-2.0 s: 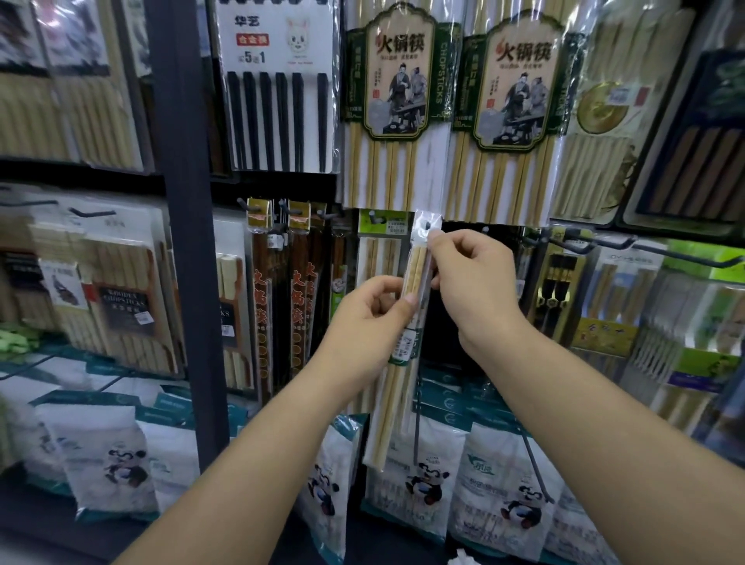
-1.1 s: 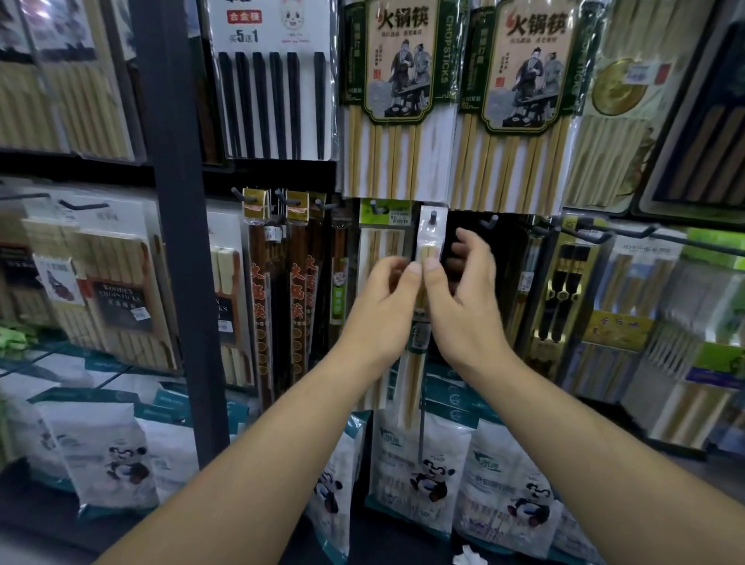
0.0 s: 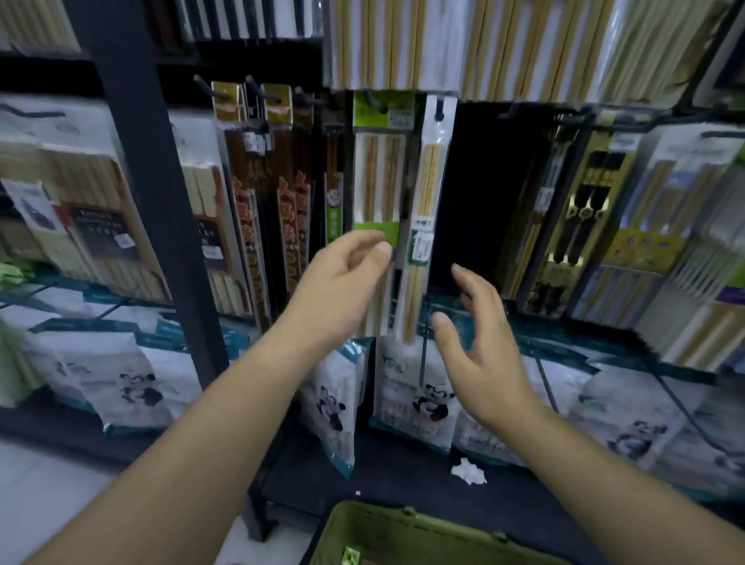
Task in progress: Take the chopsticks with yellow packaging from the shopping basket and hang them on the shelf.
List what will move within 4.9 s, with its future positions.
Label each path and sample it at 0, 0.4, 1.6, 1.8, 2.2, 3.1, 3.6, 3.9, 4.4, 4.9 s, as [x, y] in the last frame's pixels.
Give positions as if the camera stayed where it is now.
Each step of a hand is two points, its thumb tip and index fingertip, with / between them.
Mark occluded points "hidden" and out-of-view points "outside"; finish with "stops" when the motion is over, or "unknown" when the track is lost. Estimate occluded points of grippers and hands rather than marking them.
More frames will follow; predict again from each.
left hand: [382, 244]/[390, 232] [327, 539]/[316, 533] outside outside outside outside outside outside outside outside
right hand: [439, 309]/[450, 264] outside outside outside outside outside outside outside outside outside

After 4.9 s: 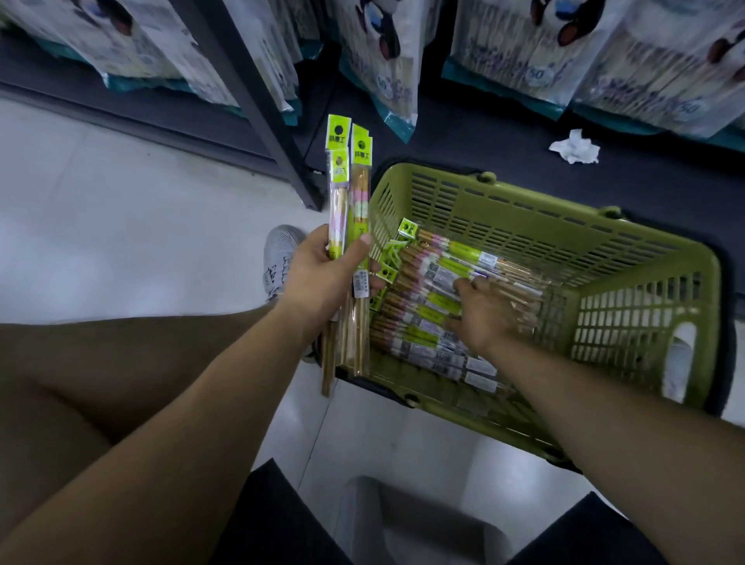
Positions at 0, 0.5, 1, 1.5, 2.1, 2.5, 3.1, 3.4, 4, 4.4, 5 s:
bunch of yellow-label chopstick packs: [347, 254] [349, 258] [389, 277] [357, 271] [353, 267] [361, 270] [409, 229] [446, 159] hidden hidden hidden
left hand: [367, 238]/[364, 236] [366, 238]/[363, 234] [399, 242]/[401, 238] [385, 249]/[372, 243] [379, 246]/[366, 242] [383, 242]/[377, 246] [405, 181]/[416, 174] [501, 76]/[486, 42] unknown
right hand: [443, 322]/[456, 289] [461, 295]/[464, 296] [398, 272]/[411, 260] [457, 295]/[460, 288] [447, 319]/[454, 298] [455, 281]/[462, 275] [414, 221]/[427, 227] [496, 104]/[494, 116] unknown

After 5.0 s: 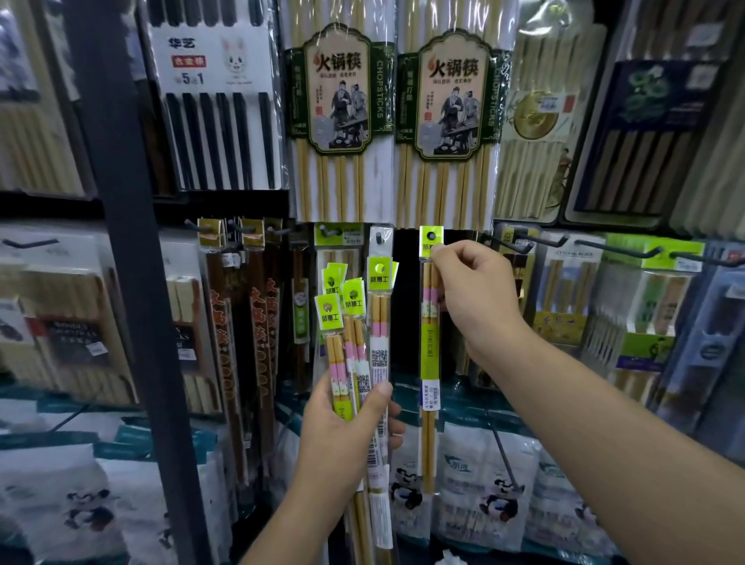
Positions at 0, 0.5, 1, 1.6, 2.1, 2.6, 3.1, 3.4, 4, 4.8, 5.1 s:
yellow-label chopstick pack: [430, 355] [415, 337] [416, 347] [416, 347] [416, 347] hidden hidden hidden hidden hidden hidden
yellow-label chopstick pack: hidden [386, 378] [390, 381] [433, 350] [428, 341] [419, 353] hidden hidden hidden hidden hidden
yellow-label chopstick pack: hidden hidden hidden [373, 368] [376, 368] [391, 371] [428, 354] [424, 353] [426, 356] hidden hidden
yellow-label chopstick pack: hidden hidden hidden hidden hidden hidden hidden [382, 396] [405, 389] [418, 338] [421, 301]
left hand: [383, 383]/[373, 373] [392, 384]/[382, 371] [396, 390]/[380, 361] [374, 384]/[362, 360] [378, 386]/[364, 362] [391, 388]/[380, 372] [380, 383]/[373, 376] [393, 397]/[378, 377] [392, 388]/[382, 377] [384, 379]/[376, 373] [400, 389]/[381, 356]
right hand: [437, 247]/[429, 271] [436, 263]/[430, 284] [401, 284]/[405, 294] [444, 245]/[431, 264] [443, 260]/[441, 274] [417, 276]/[409, 292] [442, 244]/[431, 266] [442, 259]/[434, 277] [419, 292]/[409, 304] [446, 267]/[438, 288] [373, 326]/[374, 333]

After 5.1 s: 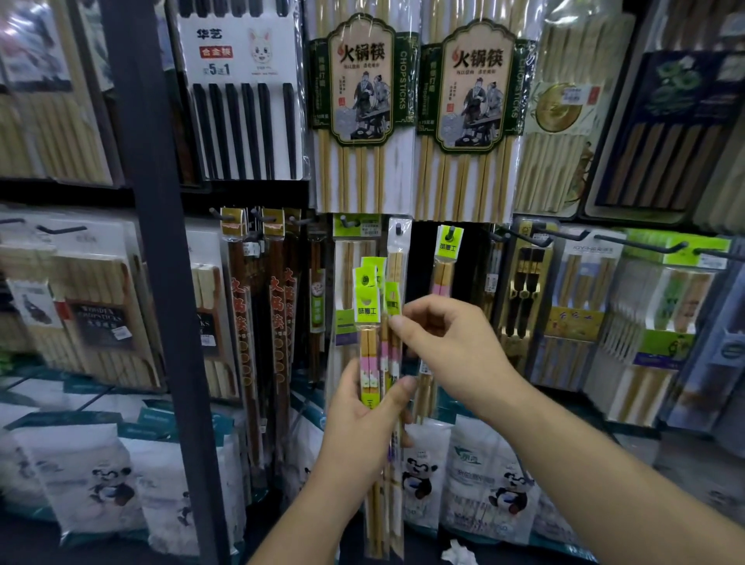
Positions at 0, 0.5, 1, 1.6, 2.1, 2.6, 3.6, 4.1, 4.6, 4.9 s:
yellow-label chopstick pack: [393, 408] [445, 350] [445, 343] [441, 283] [441, 283] hidden hidden hidden hidden hidden
yellow-label chopstick pack: hidden hidden hidden [397, 382] [456, 348] [444, 341] [432, 342] [432, 342] hidden hidden
yellow-label chopstick pack: hidden hidden hidden hidden hidden [381, 412] [449, 353] [455, 337] [440, 281] hidden
yellow-label chopstick pack: hidden hidden hidden hidden hidden hidden hidden [375, 397] [394, 399] [437, 354]
left hand: [418, 377]/[398, 345] [382, 363]/[385, 377] [382, 360]/[392, 365] [390, 363]/[402, 359] [377, 362]/[392, 368] [387, 364]/[388, 356] [387, 363]/[399, 370] [375, 365]/[383, 367] [397, 370]/[408, 363] [387, 367]/[408, 362]
right hand: [392, 316]/[392, 322] [459, 243]/[443, 260] [457, 250]/[447, 275] [400, 297]/[393, 311] [463, 238]/[463, 283] [453, 252]/[446, 291] [458, 241]/[442, 264] [456, 257]/[458, 276] [412, 297]/[403, 312] [454, 244]/[441, 266]

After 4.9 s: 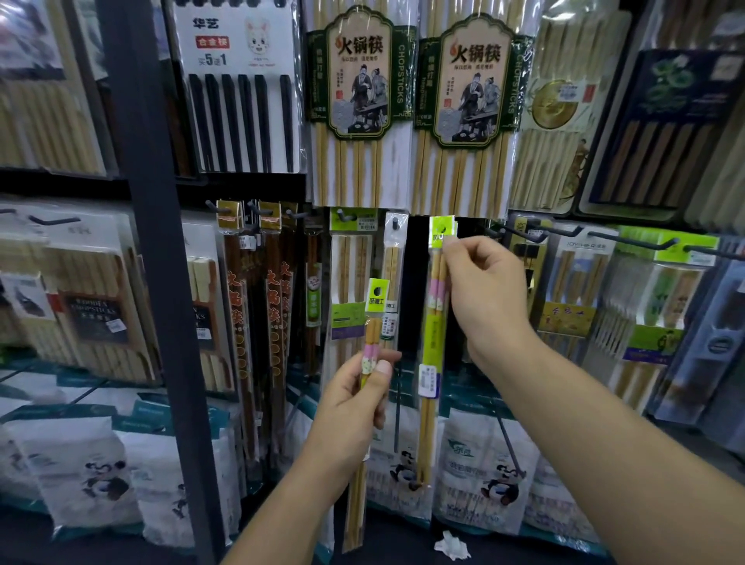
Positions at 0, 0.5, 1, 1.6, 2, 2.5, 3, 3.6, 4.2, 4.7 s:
yellow-label chopstick pack: [432, 347] [429, 340] [440, 277] hidden hidden hidden hidden hidden hidden hidden
yellow-label chopstick pack: [363, 410] [362, 412] [396, 398] [434, 338] [431, 327] [434, 324] [433, 311] [433, 314] hidden hidden
left hand: [383, 360]/[403, 355] [372, 355]/[399, 361] [404, 350]/[419, 346] [429, 333]/[436, 320] [423, 332]/[415, 314] [444, 260]/[423, 249] [439, 252]/[435, 246] [410, 412]/[420, 408] outside outside
right hand: [450, 238]/[437, 260] [456, 244]/[446, 269] [413, 293]/[407, 309] [455, 229]/[447, 258] [454, 251]/[453, 274] [437, 289]/[453, 257] [427, 288]/[442, 252] [469, 403]/[463, 400] outside outside

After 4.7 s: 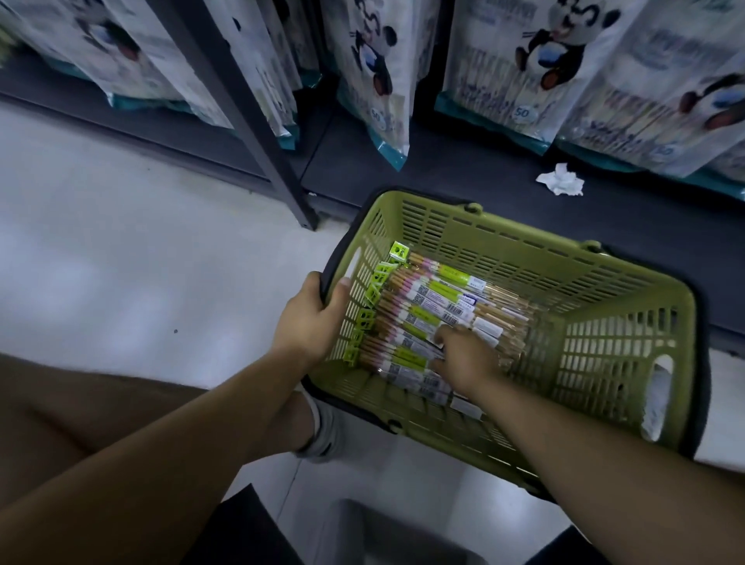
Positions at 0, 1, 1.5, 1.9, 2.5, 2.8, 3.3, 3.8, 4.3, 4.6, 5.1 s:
small bundle of yellow-label chopstick packs: hidden hidden hidden hidden hidden hidden [454, 288] [454, 289] [464, 294] [424, 275] [366, 296]
left hand: [345, 276]/[336, 297] [357, 257]/[363, 273] [355, 270]/[354, 284] [360, 262]/[360, 278] [372, 255]/[383, 256] [354, 256]/[356, 266] [359, 258]/[361, 267] [357, 257]/[358, 267] [355, 256]/[360, 263] [363, 254]/[369, 252] [368, 250]/[354, 243]
right hand: [428, 361]/[435, 344] [399, 314]/[403, 313] [434, 320]/[441, 308] [438, 310]/[446, 305] [366, 298]/[378, 284] [446, 286]/[444, 282] [444, 297]/[459, 278] [441, 305]/[450, 290] [456, 295]/[462, 301] [413, 276]/[411, 283] [399, 268]/[391, 263]

